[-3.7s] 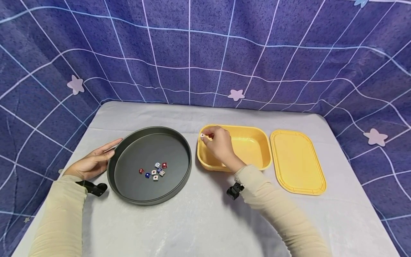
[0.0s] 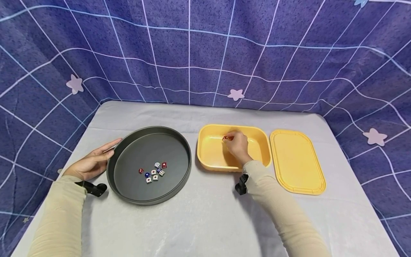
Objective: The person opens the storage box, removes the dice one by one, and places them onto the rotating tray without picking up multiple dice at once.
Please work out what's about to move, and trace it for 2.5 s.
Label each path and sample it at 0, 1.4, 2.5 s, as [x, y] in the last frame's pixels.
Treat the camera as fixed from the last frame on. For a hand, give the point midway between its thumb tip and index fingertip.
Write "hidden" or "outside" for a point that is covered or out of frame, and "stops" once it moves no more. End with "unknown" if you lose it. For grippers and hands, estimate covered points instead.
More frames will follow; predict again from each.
red die: [225, 138] [224, 136] [155, 156]
right hand: [220, 138] [219, 136] [151, 157]

